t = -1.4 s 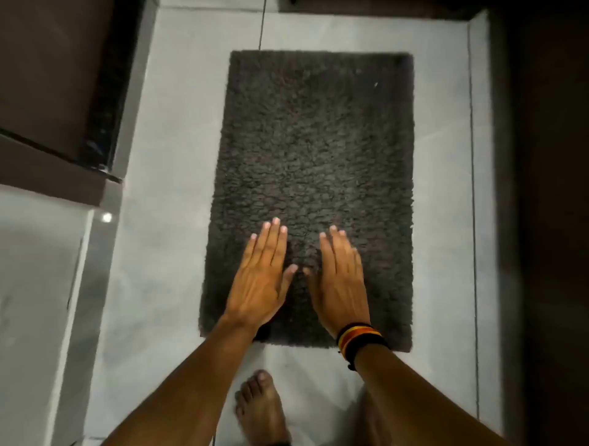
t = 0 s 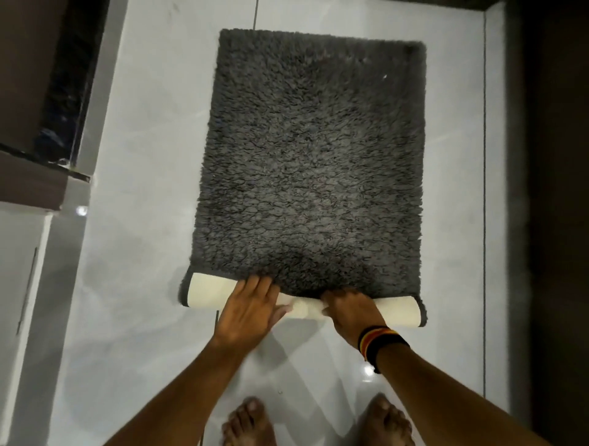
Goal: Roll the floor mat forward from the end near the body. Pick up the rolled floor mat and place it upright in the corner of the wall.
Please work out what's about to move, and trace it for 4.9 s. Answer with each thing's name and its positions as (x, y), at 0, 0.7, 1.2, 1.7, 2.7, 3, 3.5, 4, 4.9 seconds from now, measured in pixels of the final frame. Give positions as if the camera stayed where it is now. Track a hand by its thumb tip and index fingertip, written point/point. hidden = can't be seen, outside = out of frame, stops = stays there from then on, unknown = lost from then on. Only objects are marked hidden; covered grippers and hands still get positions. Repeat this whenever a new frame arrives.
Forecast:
dark gray floor mat with cream backing: (311, 179) (313, 160) (321, 135) (322, 103) (325, 51) (333, 32) (339, 3) (338, 6) outside
left hand: (287, 306)/(270, 298) (291, 256)/(279, 244) (307, 221)/(300, 190) (316, 193)/(305, 159) (321, 87)/(307, 56) (340, 82)/(330, 57) (357, 10)/outside outside unknown
right hand: (328, 307)/(325, 298) (345, 280)/(329, 247) (335, 269)/(340, 242) (340, 186)/(352, 158) (335, 117)/(351, 98) (343, 75)/(359, 36) (409, 59)/(388, 88) (417, 25)/(368, 43) outside

